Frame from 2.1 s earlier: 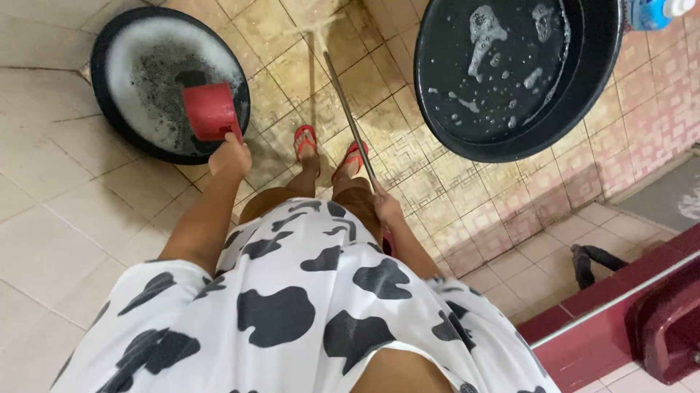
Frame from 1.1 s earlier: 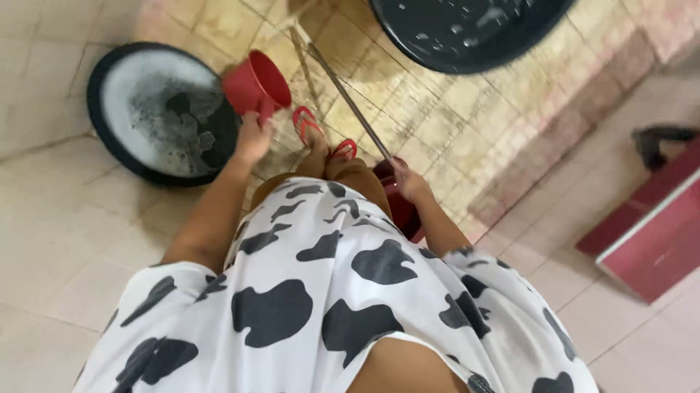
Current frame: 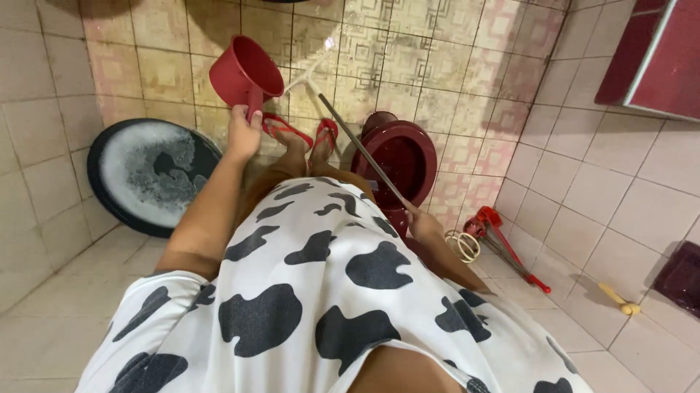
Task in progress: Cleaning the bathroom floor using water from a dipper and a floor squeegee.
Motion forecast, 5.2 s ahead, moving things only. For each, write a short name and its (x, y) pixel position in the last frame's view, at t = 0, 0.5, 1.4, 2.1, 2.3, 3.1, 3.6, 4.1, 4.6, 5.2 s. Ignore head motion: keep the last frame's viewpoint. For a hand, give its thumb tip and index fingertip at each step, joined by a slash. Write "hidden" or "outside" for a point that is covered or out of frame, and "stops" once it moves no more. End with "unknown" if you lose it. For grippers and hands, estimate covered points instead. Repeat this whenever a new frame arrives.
red plastic dipper: (246, 74) (271, 64) (255, 26) (217, 10) (225, 25) (267, 62) (282, 43) (300, 48) outside outside
long-handled floor squeegee: (361, 147) (351, 83) (276, 216) (341, 86) (312, 137) (310, 148) (294, 174) (270, 218) (333, 102) (380, 55)
left hand: (259, 109)/(248, 105) (272, 101)/(261, 93) (224, 54)/(223, 42) (182, 39)/(180, 28) (190, 47)/(189, 36) (228, 77)/(228, 68) (238, 59)/(240, 49) (256, 66)/(258, 61) (228, 11)/(233, 11) outside
right hand: (407, 210)/(402, 195) (369, 163)/(369, 149) (234, 291)/(244, 283) (305, 129)/(317, 122) (260, 204)/(273, 195) (262, 222)/(271, 215) (247, 236)/(249, 236) (214, 289)/(228, 283) (284, 159)/(298, 155) (366, 77)/(366, 65)

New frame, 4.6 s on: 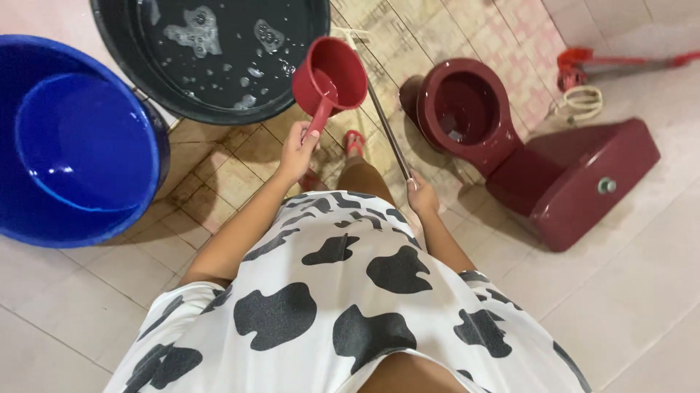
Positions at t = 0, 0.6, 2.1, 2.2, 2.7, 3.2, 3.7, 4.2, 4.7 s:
red plastic dipper: (329, 79) (264, 59) outside stops
long-handled floor squeegee: (383, 118) (385, 54) outside outside outside hidden hidden hidden hidden
left hand: (316, 131)/(315, 129) (284, 81)/(278, 83) (344, 175)/(338, 176) (347, 188)/(344, 188) (361, 235)/(361, 233) (377, 243)/(377, 244) (353, 220)/(353, 228) (347, 211)/(346, 216) (347, 226)/(347, 224)
right hand: (409, 181)/(413, 170) (416, 75)/(407, 68) outside outside (321, 111)/(322, 109) (325, 215)/(318, 220) (332, 227)/(328, 238) (328, 209)/(326, 211) (328, 222)/(327, 218)

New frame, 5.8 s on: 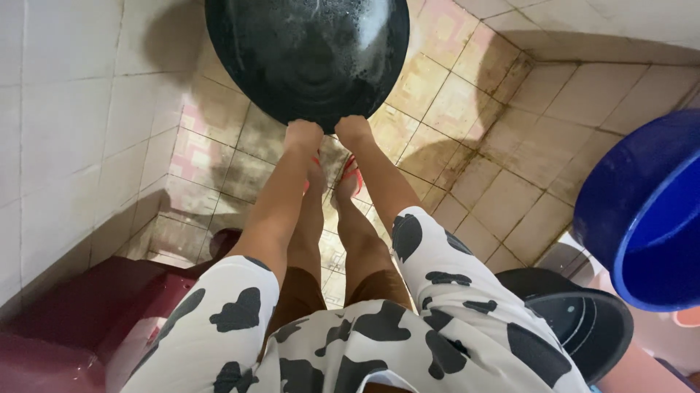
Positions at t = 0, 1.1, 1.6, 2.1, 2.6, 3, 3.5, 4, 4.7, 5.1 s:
black plastic basin: (307, 49) (321, 41) (329, 95) (344, 136) (412, 60) (487, 113) outside (682, 208) stops
blue plastic basin: (647, 210) (647, 210) (647, 210) (647, 210) (634, 247) (635, 243) outside outside (685, 220) (689, 239)
left hand: (313, 136)/(312, 137) (318, 126)/(318, 125) (327, 124)/(324, 120) (290, 111)/(282, 112) (307, 47)/(306, 46) (510, 163)/(529, 135) outside (622, 219)/(621, 222) (525, 218)/(549, 206) (572, 215)/(558, 212)
right hand: (342, 131)/(344, 135) (363, 129)/(358, 120) (398, 204)/(399, 196) (466, 229)/(456, 228) (617, 268)/(592, 247) (639, 271)/(631, 271) outside outside (592, 263)/(580, 252) (464, 370)/(464, 360)

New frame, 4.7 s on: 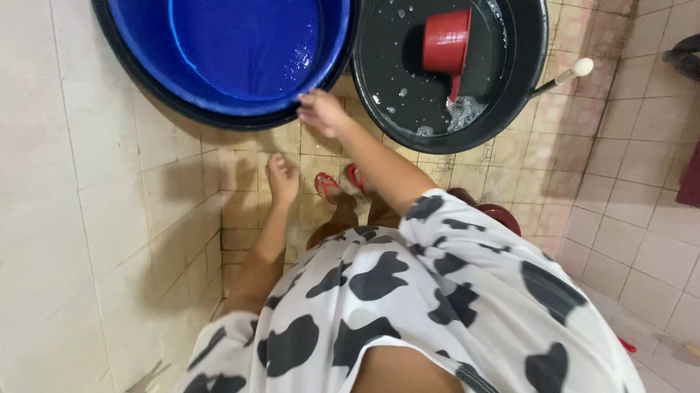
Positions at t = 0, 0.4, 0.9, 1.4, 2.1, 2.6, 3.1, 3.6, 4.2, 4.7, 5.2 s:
long-handled floor squeegee: (556, 81) (556, 81) (557, 82) (566, 88) (650, 119) (694, 81) outside outside outside outside outside
blue plastic basin: (227, 42) (249, 34) stops
left hand: (294, 163)/(278, 149) (277, 112)/(282, 114) (370, 129)/(359, 119) (480, 119)/(482, 107) (474, 113)/(474, 111) (512, 127)/(508, 127) (630, 66)/(619, 75) outside outside (620, 6)/(603, 7) outside
right hand: (301, 93)/(300, 91) (456, 122)/(448, 121) (532, 81)/(518, 78) (521, 54)/(511, 55) (556, 158)/(558, 159) (597, 162)/(589, 158) (645, 69)/(639, 73) outside outside outside outside

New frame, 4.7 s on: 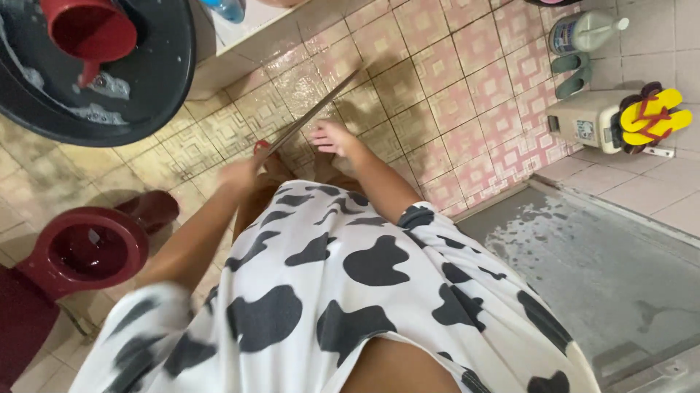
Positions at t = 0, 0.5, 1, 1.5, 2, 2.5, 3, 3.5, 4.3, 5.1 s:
long-handled floor squeegee: (308, 116) (336, 60) (198, 165) (323, 111) (362, 93) (281, 204) (282, 185) (284, 164) (256, 220) (149, 275)
left hand: (258, 171)/(261, 162) (292, 100)/(288, 100) (139, 224)/(149, 203) (267, 171)/(268, 148) (310, 169)/(313, 165) (246, 165)/(246, 162) (233, 156)/(227, 155) (178, 161)/(182, 161) (180, 194)/(184, 192) (187, 208)/(187, 206)
right hand: (317, 120)/(313, 122) (322, 135)/(320, 138) (259, 156)/(258, 157) (280, 153)/(280, 155) (329, 151)/(342, 142) (220, 265)/(241, 255) (227, 234)/(240, 229) (233, 202)/(248, 199) (188, 256)/(203, 253) (50, 314)/(75, 311)

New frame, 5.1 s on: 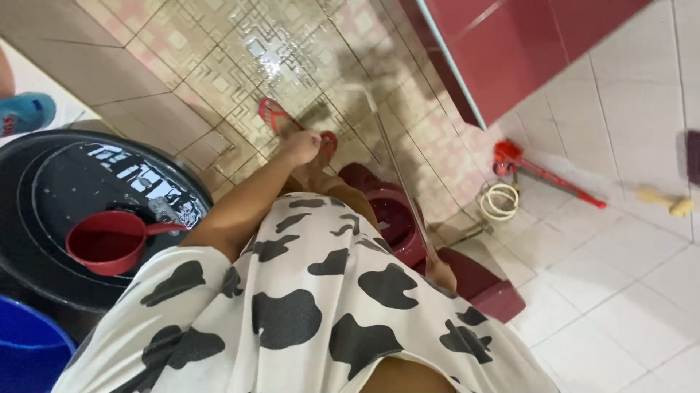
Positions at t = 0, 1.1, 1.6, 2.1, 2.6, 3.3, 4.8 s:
red plastic dipper: (107, 242) (107, 242) (107, 242) (107, 242) (107, 242) (106, 265) (285, 57)
long-handled floor squeegee: (398, 175) (401, 199) (411, 125) (401, 155) (379, 197) (329, 201) (379, 204)
left hand: (317, 142)/(318, 144) (358, 164)/(357, 163) (336, 164)/(336, 164) (316, 178)/(313, 175) (206, 199)/(196, 195) (123, 227)/(149, 215) (312, 57)/(309, 60)
right hand: (424, 245)/(427, 230) (410, 276)/(414, 260) (415, 197)/(418, 185) (415, 226)/(421, 209) (398, 261)/(404, 257) (356, 265)/(360, 251) (385, 273)/(390, 259)

